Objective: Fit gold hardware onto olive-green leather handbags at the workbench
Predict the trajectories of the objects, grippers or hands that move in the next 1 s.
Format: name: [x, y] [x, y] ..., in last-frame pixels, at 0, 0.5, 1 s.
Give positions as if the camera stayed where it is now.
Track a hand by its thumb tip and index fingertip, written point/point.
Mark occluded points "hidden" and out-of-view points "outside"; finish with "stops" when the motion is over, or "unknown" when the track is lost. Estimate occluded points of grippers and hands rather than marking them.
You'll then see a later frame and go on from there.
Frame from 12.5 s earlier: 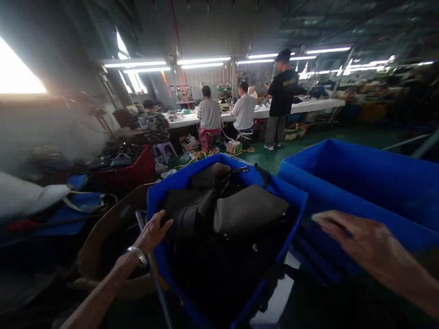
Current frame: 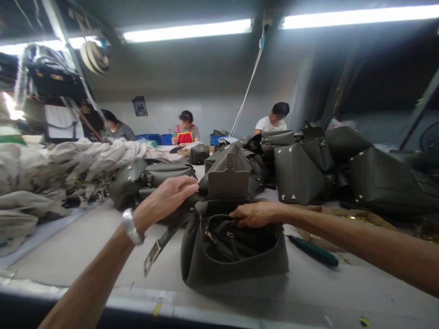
olive-green leather handbag with buckle strap: [233, 251] [243, 249] [240, 245]
olive fabric zippered liner pouch: [237, 238] [242, 223] [239, 132]
left hand: [204, 187]/[202, 189] [206, 236]/[206, 245] [203, 239]/[207, 243]
right hand: [240, 227]/[239, 230] [251, 208]/[248, 213] [267, 146]/[249, 134]

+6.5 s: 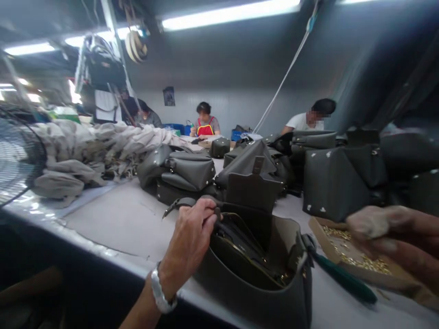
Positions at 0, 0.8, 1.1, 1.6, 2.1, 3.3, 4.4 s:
olive-green leather handbag with buckle strap: [252, 270] [233, 252] [239, 260] [247, 276] [256, 268] [244, 257] [245, 259]
olive fabric zippered liner pouch: [247, 254] [229, 241] [235, 251] [221, 267] [224, 256] [218, 239] [218, 240]
left hand: [212, 214]/[217, 208] [211, 209]/[216, 206] [211, 212]/[218, 211] [183, 234]/[185, 225] [197, 224]/[197, 218] [204, 208]/[201, 225] [204, 210]/[201, 226]
right hand: [367, 237]/[354, 234] [213, 205]/[215, 207] [213, 204]/[215, 206] [208, 231]/[209, 232] [218, 215]/[218, 217] [210, 219]/[211, 221] [212, 221]/[215, 223]

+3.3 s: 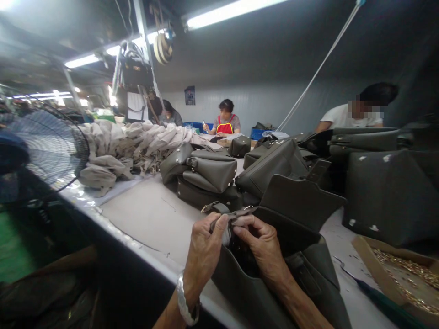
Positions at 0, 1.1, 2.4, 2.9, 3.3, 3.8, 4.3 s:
olive-green leather handbag with buckle strap: [274, 279] [275, 282] [221, 201] [256, 222] [286, 240] [245, 304] [243, 316]
left hand: [227, 214]/[223, 232] [227, 216]/[222, 233] [218, 194]/[212, 197] unknown

